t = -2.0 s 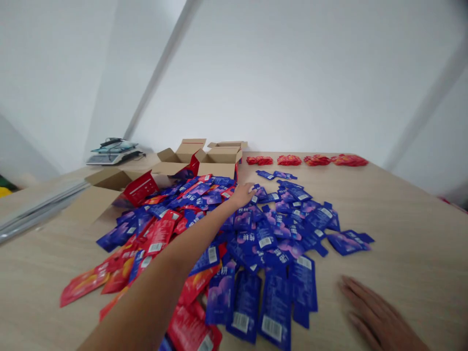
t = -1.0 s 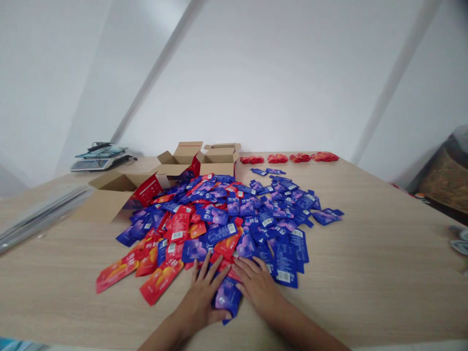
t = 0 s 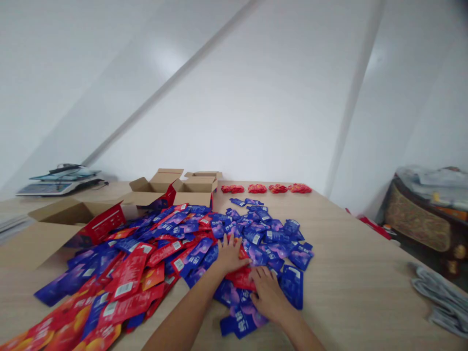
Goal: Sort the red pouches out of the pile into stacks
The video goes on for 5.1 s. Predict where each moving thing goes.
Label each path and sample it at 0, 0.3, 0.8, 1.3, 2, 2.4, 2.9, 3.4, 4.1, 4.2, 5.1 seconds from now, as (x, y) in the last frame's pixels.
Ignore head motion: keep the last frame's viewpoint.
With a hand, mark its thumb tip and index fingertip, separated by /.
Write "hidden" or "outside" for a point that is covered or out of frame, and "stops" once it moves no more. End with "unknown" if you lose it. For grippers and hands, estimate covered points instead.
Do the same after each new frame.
bunch of red pouches: (243, 278) (247, 281) (259, 270) (247, 266) (265, 258) (243, 283) (230, 281) (235, 288) (249, 289) (246, 288) (249, 315)
blue pouch: (245, 320) (253, 318) (254, 331) (254, 331) (254, 331) (254, 331) (263, 328) hidden hidden hidden hidden
left hand: (250, 263)/(241, 238) (246, 281)/(248, 256) (231, 244)/(237, 245) (235, 248)/(241, 256) (255, 268)/(253, 253) (238, 251)/(245, 258) (224, 253)/(230, 259) (233, 268)/(238, 258) (251, 279)/(251, 271) (249, 275)/(248, 268) (259, 304)/(263, 295)
right hand: (254, 294)/(248, 279) (259, 295)/(250, 280) (268, 268)/(264, 273) (257, 259)/(257, 270) (274, 260)/(268, 262) (248, 274)/(245, 283) (271, 327)/(264, 295) (262, 319)/(249, 302) (264, 277)/(265, 273) (267, 274)/(267, 271) (254, 276)/(255, 288)

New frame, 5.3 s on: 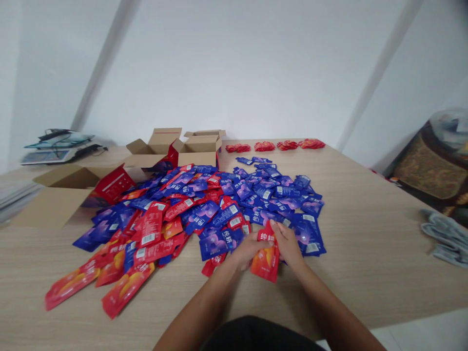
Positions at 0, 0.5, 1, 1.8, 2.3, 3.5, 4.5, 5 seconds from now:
bunch of red pouches: (266, 253) (274, 240) (277, 240) (288, 247) (289, 247) (289, 243) (291, 265) (295, 254)
red pouch: (237, 224) (237, 224) (237, 224) (237, 224) (237, 224) (237, 224) (237, 224) (245, 231)
left hand: (275, 244)/(277, 242) (277, 245)/(280, 241) (276, 242)/(278, 241) (256, 229)/(251, 232) (238, 213)/(233, 204) (267, 243)/(271, 246) (246, 240)/(242, 226) (230, 241)/(238, 224)
right hand: (272, 222)/(273, 236) (279, 219)/(276, 226) (276, 221)/(274, 224) (277, 227)/(275, 227) (280, 226)/(279, 228) (279, 225)/(275, 222) (273, 231)/(275, 242) (283, 224)/(281, 231)

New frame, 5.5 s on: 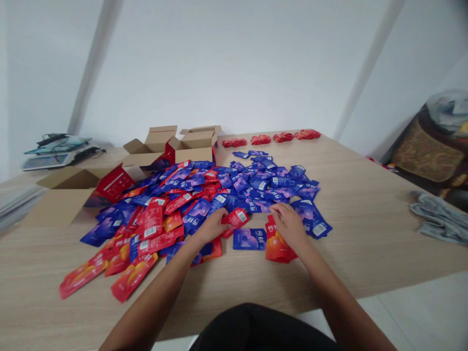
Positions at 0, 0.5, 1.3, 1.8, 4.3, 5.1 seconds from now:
red pouch: (235, 221) (237, 232) (234, 205) (238, 227) (293, 218) (295, 236)
right hand: (274, 211)/(270, 211) (251, 228)/(248, 222) (245, 209)/(239, 207) (250, 226)/(237, 224) (294, 196)/(290, 204) (286, 212)/(287, 217)

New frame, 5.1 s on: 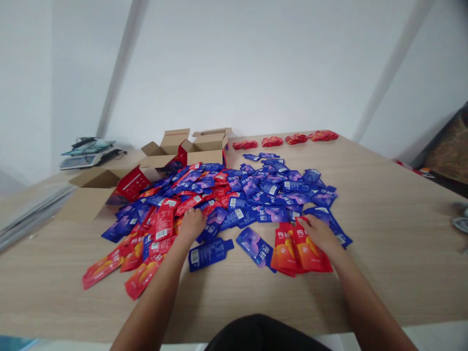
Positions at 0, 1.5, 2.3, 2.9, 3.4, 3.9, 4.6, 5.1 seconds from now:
bunch of red pouches: (287, 251) (278, 240) (269, 254) (276, 270) (272, 253) (275, 246) (251, 244) (254, 245)
red pouch: (309, 247) (318, 249) (318, 249) (318, 249) (306, 241) (299, 243) (290, 247) (293, 241)
red pouch: hidden (183, 271) (247, 245) hidden hidden hidden hidden hidden
left hand: (204, 217)/(200, 215) (188, 278)/(178, 261) (250, 235)/(254, 235) (277, 263)/(277, 259) (270, 243)/(278, 243) (272, 229)/(277, 229) (253, 240)/(257, 234) (257, 242)/(262, 236)
right hand: (299, 219)/(300, 224) (281, 218)/(282, 229) (268, 227)/(264, 222) (285, 224)/(274, 223) (305, 246)/(318, 224) unknown

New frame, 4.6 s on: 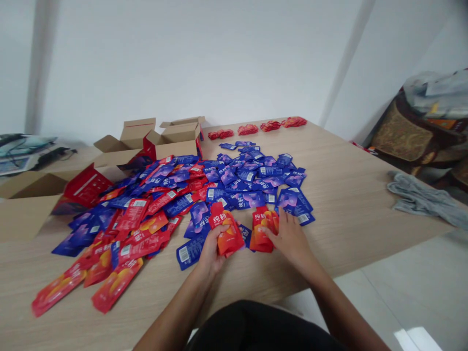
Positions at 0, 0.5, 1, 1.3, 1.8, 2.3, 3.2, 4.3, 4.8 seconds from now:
bunch of red pouches: (227, 232) (231, 232) (239, 230) (244, 231) (228, 239) (230, 237) (208, 224) stops
red pouch: (265, 228) (268, 222) (273, 218) hidden hidden hidden hidden hidden hidden
red pouch: hidden hidden hidden hidden hidden hidden hidden (196, 186) (209, 171)
left hand: (230, 228)/(235, 222) (235, 229)/(240, 223) (244, 226)/(247, 222) (240, 223)/(247, 221) (223, 233)/(235, 225) (227, 232)/(235, 228) (197, 223)/(209, 212) (194, 220)/(208, 210) (198, 220)/(210, 213)
right hand: (264, 225)/(277, 206) (272, 221)/(280, 199) (274, 217)/(283, 196) (250, 225)/(259, 203) (258, 223)/(258, 207) (260, 220)/(266, 204) (212, 195)/(210, 186) (205, 195)/(203, 193) (226, 155)/(221, 157)

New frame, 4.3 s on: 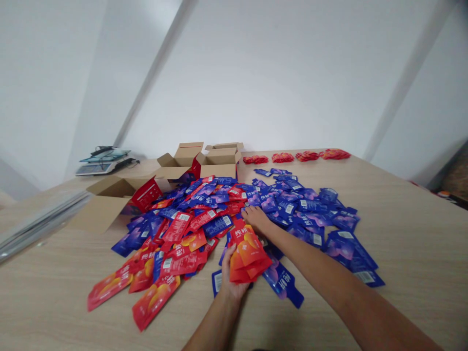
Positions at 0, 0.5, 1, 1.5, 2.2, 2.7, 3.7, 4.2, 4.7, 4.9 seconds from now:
bunch of red pouches: (248, 253) (250, 253) (265, 259) (261, 256) (315, 298) (336, 275) (339, 287) (343, 280) (335, 277) (331, 271)
red pouch: (236, 208) (257, 196) (262, 239) hidden hidden hidden hidden hidden hidden hidden
left hand: (237, 244)/(249, 236) (240, 245)/(251, 239) (254, 252)/(263, 247) (248, 247)/(259, 240) (298, 262)/(304, 257) (333, 272)/(320, 252) (355, 329)/(320, 254) (358, 319)/(329, 259) (332, 298)/(319, 251) (330, 293)/(315, 253)
right hand: (245, 219)/(242, 215) (277, 183)/(270, 184) (259, 218)/(261, 231) (258, 223)/(258, 217) (317, 278)/(303, 266) (341, 265)/(330, 254) (340, 308)/(343, 262) (344, 307)/(350, 260) (338, 297)/(340, 254) (340, 294)/(339, 260)

